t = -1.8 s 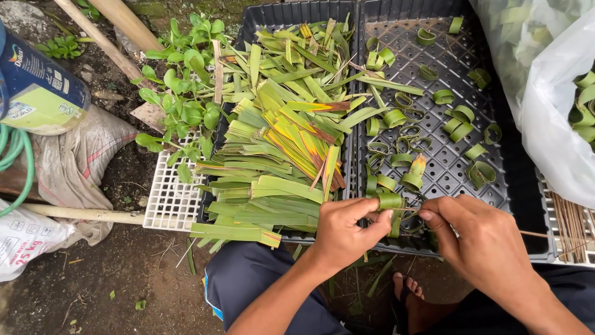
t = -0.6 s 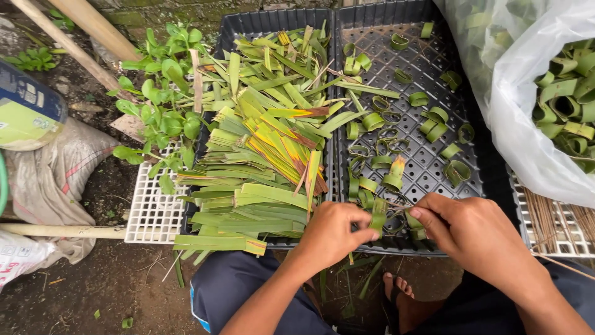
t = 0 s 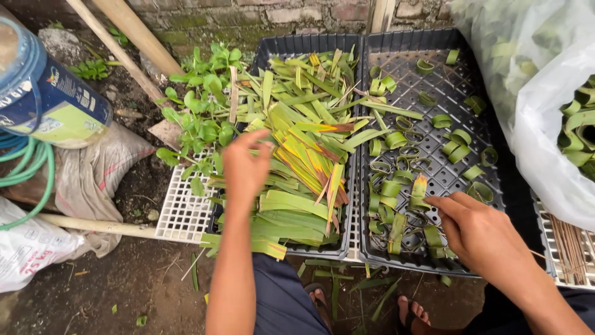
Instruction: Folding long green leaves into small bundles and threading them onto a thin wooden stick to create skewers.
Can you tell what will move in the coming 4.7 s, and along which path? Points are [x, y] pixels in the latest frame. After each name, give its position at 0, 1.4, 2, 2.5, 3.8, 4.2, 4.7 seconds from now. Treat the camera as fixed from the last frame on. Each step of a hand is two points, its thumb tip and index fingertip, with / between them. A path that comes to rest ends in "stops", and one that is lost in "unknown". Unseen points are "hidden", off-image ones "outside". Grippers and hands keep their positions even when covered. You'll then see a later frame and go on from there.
thin wooden stick: [493, 231] [484, 190] [477, 186] stops
green leaf strip: hidden [295, 190] [384, 188] [348, 197] [371, 198] [364, 204] [380, 216]
light green leaf strip: hidden [304, 187] [304, 187] [284, 163] hidden hidden hidden
left hand: [267, 146]/[269, 131] [286, 144]/[284, 145] [292, 151]/[290, 139] [281, 155]/[279, 153] [370, 202]/[358, 214] [368, 205]/[377, 185] [365, 208]/[389, 202]
right hand: [446, 217]/[430, 198] [394, 189]/[390, 174] [387, 205]/[381, 203] [359, 226]/[349, 212] [379, 214]/[386, 233] [374, 213]/[394, 238] [386, 218]/[399, 237]

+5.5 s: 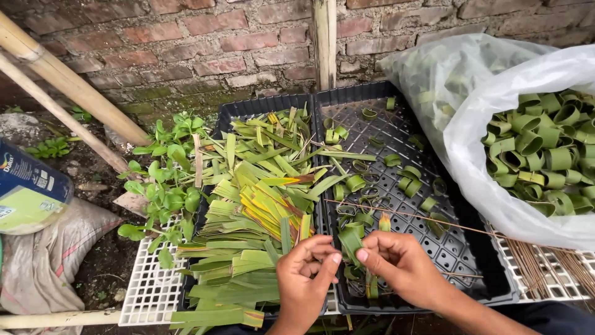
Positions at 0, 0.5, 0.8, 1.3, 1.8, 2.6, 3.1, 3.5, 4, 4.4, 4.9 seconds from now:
thin wooden stick: [428, 219] [428, 219] [456, 224] [434, 262] [443, 269] [450, 277] [450, 268] [452, 270] [447, 273] [447, 273] [449, 283]
green leaf strip: [351, 243] [342, 239] [293, 218] [323, 236] [350, 247] [350, 248] [353, 249] [353, 250] [344, 249] stops
left hand: [339, 256]/[333, 240] [345, 251]/[351, 242] [297, 231]/[292, 217] [325, 246]/[332, 238] [357, 263]/[361, 253] [359, 264]/[360, 257] [359, 266]/[367, 250] [358, 266]/[368, 258] [351, 259]/[359, 255] [348, 259]/[356, 251] [342, 259]/[347, 252]
right hand: [358, 253]/[366, 267] [345, 255]/[348, 262] [364, 203]/[360, 194] [339, 239]/[341, 235] [354, 253]/[362, 258] [354, 258]/[357, 260] [358, 254]/[364, 256] [358, 252]/[361, 253] [366, 260]/[366, 260] [362, 262]/[362, 261] [355, 261]/[358, 256]

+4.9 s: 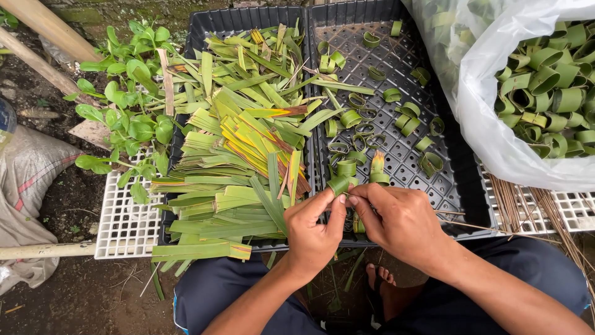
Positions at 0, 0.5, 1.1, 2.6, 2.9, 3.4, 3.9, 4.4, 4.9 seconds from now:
thin wooden stick: [446, 221] [444, 227] [439, 227] [459, 218] [458, 212] [452, 201] stops
green leaf strip: [338, 186] [341, 194] [341, 192] [343, 183] [338, 182] [341, 181] [347, 183] [346, 185] [350, 199]
left hand: [341, 197]/[346, 190] [338, 199]/[352, 196] [337, 197]/[352, 189] [341, 192]/[356, 177] [335, 194]/[347, 174] [337, 196]/[347, 174] [346, 199]/[354, 177] [344, 201]/[344, 191] [346, 208]/[350, 205]
right hand: [353, 199]/[356, 195] [356, 203]/[354, 208] [355, 197]/[353, 206] [359, 194]/[353, 193] [355, 189]/[354, 189] [355, 189]/[353, 189] [359, 193]/[354, 190] [356, 194]/[352, 194] [359, 202]/[359, 207]

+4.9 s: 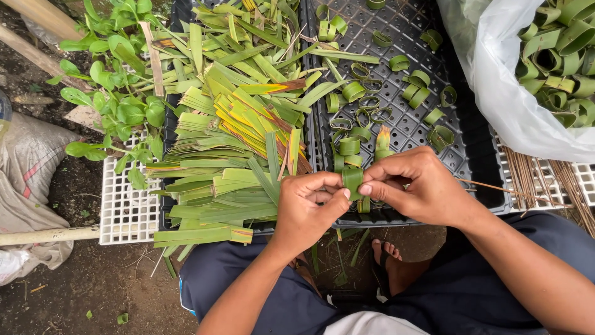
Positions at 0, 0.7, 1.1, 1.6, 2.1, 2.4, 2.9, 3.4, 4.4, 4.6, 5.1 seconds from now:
thin wooden stick: [463, 181] [461, 177] [470, 175] [473, 190] [458, 213] [490, 220] [475, 203] [467, 167] [478, 170] [475, 172] [461, 176]
green leaf strip: [352, 182] [354, 182] [351, 177] [346, 174] [329, 156] [336, 208] [400, 105] stops
pale green leaf strip: hidden hidden hidden hidden hidden hidden hidden hidden [185, 94] [144, 111] hidden
left hand: [348, 192]/[353, 188] [347, 188]/[348, 188] [340, 185]/[346, 179] [348, 186]/[348, 180] [327, 165]/[329, 165] [336, 222]/[340, 220] [347, 168]/[341, 129] [186, 120]/[179, 110] [166, 87]/[156, 81] [143, 99]/[151, 89] [261, 159]/[262, 132]
right hand: [362, 185]/[362, 190] [364, 189]/[363, 181] [364, 175]/[359, 179] [364, 181]/[356, 183] [365, 196]/[354, 191] [378, 217]/[369, 220] [394, 185]/[382, 181] [391, 168]/[387, 149] [389, 172]/[395, 166] [388, 175]/[388, 156] [376, 180]/[373, 164]

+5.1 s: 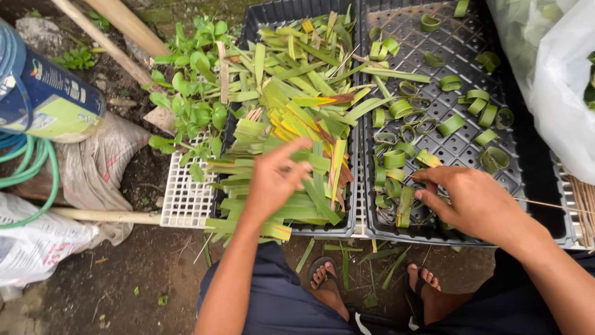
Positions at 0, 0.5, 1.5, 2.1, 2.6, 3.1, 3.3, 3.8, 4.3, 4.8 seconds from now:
thin wooden stick: [511, 198] [490, 162] stops
wide light green leaf strip: hidden hidden [370, 182] [378, 178] [386, 176] [394, 191] [390, 193] stops
left hand: [308, 166]/[311, 141] [295, 154]/[300, 150] [359, 165]/[360, 154] [373, 178]/[371, 155] [373, 172]/[380, 155] [376, 180]/[393, 178] [374, 179]/[389, 179] [376, 179]/[391, 179] stops
right hand: [418, 195]/[416, 179] [415, 160]/[408, 154] [392, 212]/[372, 195] [380, 208]/[381, 198] [392, 192]/[386, 204] [397, 196]/[391, 206] [408, 196]/[383, 197] [394, 192]/[387, 204] [396, 190]/[398, 213] [398, 190]/[389, 201]

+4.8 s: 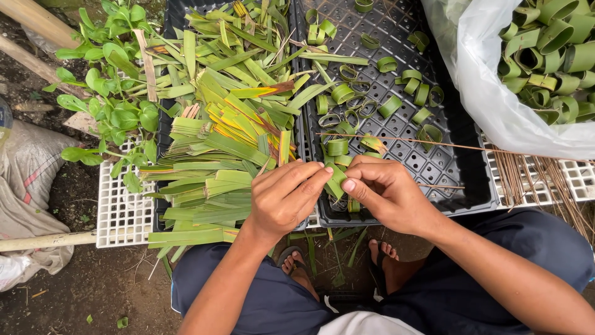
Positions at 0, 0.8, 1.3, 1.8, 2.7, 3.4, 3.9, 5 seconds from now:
thin wooden stick: [423, 141] [423, 141] [423, 141] [423, 141] [433, 177] [448, 205] [453, 216] [450, 195]
wide light green leaf strip: [335, 181] [333, 179] [336, 159] [340, 161] [312, 165] [322, 183] [326, 190] [329, 172]
left hand: [325, 175]/[334, 173] [324, 173]/[333, 172] [339, 173]/[336, 162] [349, 177]/[353, 160] [318, 178]/[328, 177] [330, 195]/[336, 186] [327, 196]/[332, 194] [329, 187]/[339, 171]
right hand: [345, 180]/[338, 192] [344, 181]/[336, 194] [343, 171]/[344, 178] [354, 167]/[350, 168] [365, 134]/[345, 138] [348, 198]/[345, 193] [346, 203]/[349, 199] [354, 180]/[349, 174]

